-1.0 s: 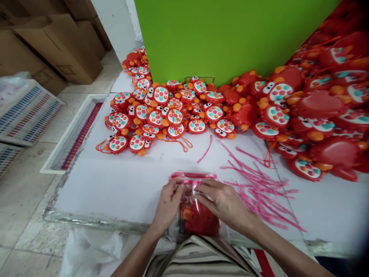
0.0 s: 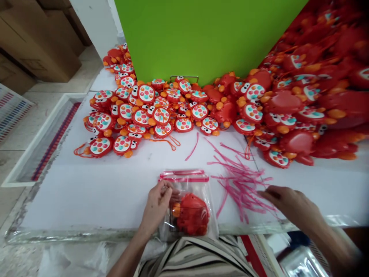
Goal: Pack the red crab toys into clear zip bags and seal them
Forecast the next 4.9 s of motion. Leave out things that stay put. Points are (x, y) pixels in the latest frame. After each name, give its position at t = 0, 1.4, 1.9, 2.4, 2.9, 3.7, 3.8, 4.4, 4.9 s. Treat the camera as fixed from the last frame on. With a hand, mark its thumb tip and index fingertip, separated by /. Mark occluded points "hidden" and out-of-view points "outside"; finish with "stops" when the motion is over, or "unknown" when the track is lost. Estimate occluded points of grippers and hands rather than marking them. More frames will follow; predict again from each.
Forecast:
red crab toy: (192, 214) (186, 209) (58, 120) hidden hidden hidden hidden hidden hidden
clear plastic bag: (189, 209) (185, 209) (57, 122) hidden hidden hidden hidden hidden hidden
bunch of pink strips: (241, 183) (241, 183) (250, 183) (264, 186) (274, 195) (279, 192) (278, 193) (264, 192) (278, 195)
single pink strip: (194, 148) (183, 158) hidden hidden hidden hidden hidden hidden hidden
left hand: (174, 187)/(173, 191) (166, 192)/(159, 196) unknown
right hand: (260, 193)/(265, 198) (194, 155)/(192, 155) (233, 162)/(228, 163) (232, 167)/(229, 153) (246, 179)/(240, 161) (258, 207)/(252, 175) (258, 210)/(253, 177) (249, 195)/(241, 184) (252, 192)/(253, 199)

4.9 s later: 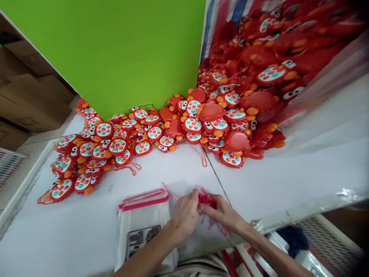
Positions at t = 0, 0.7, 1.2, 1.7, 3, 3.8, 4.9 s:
bunch of pink strips: (206, 202) (203, 194) (186, 203) (194, 202) (188, 216) (183, 192) outside
left hand: (198, 201)/(203, 201) (195, 186)/(190, 198) (168, 162)/(171, 170) (163, 185)/(166, 189) unknown
right hand: (199, 203)/(204, 209) (202, 172)/(210, 181) (175, 196)/(178, 202) (185, 192)/(189, 202) (175, 200)/(181, 202) (175, 179)/(183, 188) outside

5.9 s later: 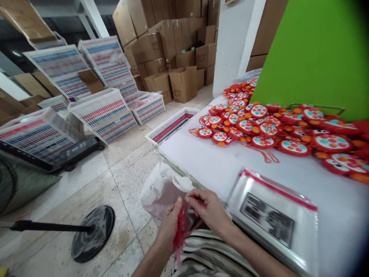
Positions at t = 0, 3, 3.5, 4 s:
white sack with pink scraps: (166, 196) (163, 213) (165, 213) (171, 209)
right hand: (184, 200)/(183, 209) (224, 194)/(221, 207) (223, 194)/(220, 206) (228, 196)/(225, 211)

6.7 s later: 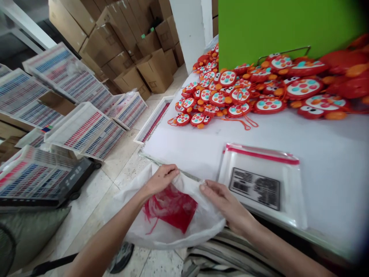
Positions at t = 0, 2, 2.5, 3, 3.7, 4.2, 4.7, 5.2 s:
white sack with pink scraps: (168, 209) (165, 208) (157, 176) stops
red crab toy: (240, 95) (240, 95) (240, 95) (240, 95) (240, 95) (249, 126) (305, 149) (310, 162)
left hand: (180, 172)/(177, 180) (137, 234)/(144, 226) unknown
right hand: (199, 193)/(198, 195) (194, 191)/(187, 195) (241, 201)/(225, 191) (295, 143)/(286, 138) (263, 124)/(257, 123) (263, 127)/(253, 106) (327, 144)/(311, 138) (326, 152)/(307, 151)

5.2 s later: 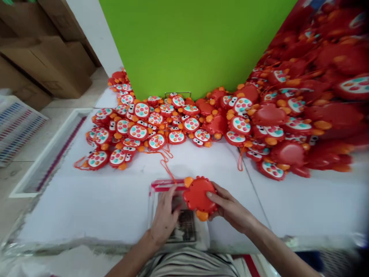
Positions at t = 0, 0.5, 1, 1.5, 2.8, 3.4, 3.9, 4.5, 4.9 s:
red crab toy: (200, 195) (186, 182) (181, 196) hidden (181, 216) (181, 215) (175, 217) (10, 142) hidden
clear plastic bag: (181, 217) (178, 217) (174, 219) (180, 220) (178, 217) (179, 217) (174, 218) (8, 143) hidden
red crab toy: (176, 137) (176, 137) (176, 137) (176, 137) (176, 137) (176, 137) (176, 137) (174, 134) (183, 150)
left hand: (176, 203)/(177, 188) (180, 206)/(187, 201) (160, 205)/(164, 206) (171, 188)/(173, 194) (168, 194)/(169, 196) (165, 195)/(164, 197) (158, 204)/(151, 208) (163, 196)/(168, 188) (177, 207)/(183, 197)
right hand: (204, 193)/(198, 186) (195, 189)/(189, 177) (192, 195)/(188, 181) unknown

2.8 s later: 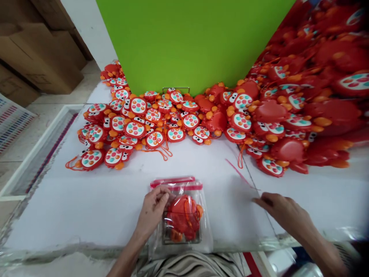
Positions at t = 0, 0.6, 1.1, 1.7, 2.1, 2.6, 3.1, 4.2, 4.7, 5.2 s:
red crab toy: (184, 216) (185, 216) (179, 218) outside hidden hidden hidden hidden hidden hidden
clear plastic bag: (182, 218) (183, 218) (178, 220) outside hidden hidden hidden hidden hidden hidden
red crab toy: (175, 135) (175, 135) (175, 135) (173, 130) (183, 147) (195, 168) (198, 207) (184, 205) (179, 223) (178, 224)
clear plastic bag: hidden hidden hidden (178, 213) (178, 213) (178, 213) (176, 218) (175, 217) (174, 219) (172, 219)
left hand: (170, 194)/(171, 196) (167, 195)/(166, 197) (160, 204)/(153, 209) (165, 196)/(170, 187) (179, 206)/(185, 196) (179, 207)/(183, 192) (181, 205)/(186, 203) (167, 191)/(168, 198) (167, 193)/(169, 196) (167, 197)/(174, 196)
right hand: (256, 196)/(261, 201) (200, 195)/(200, 197) (208, 193)/(203, 201) (175, 138)/(167, 134) (189, 154)/(176, 149) (199, 168)/(195, 162) (208, 208)/(196, 199) (193, 197)/(183, 190) (177, 200)/(178, 203) (179, 188)/(175, 189)

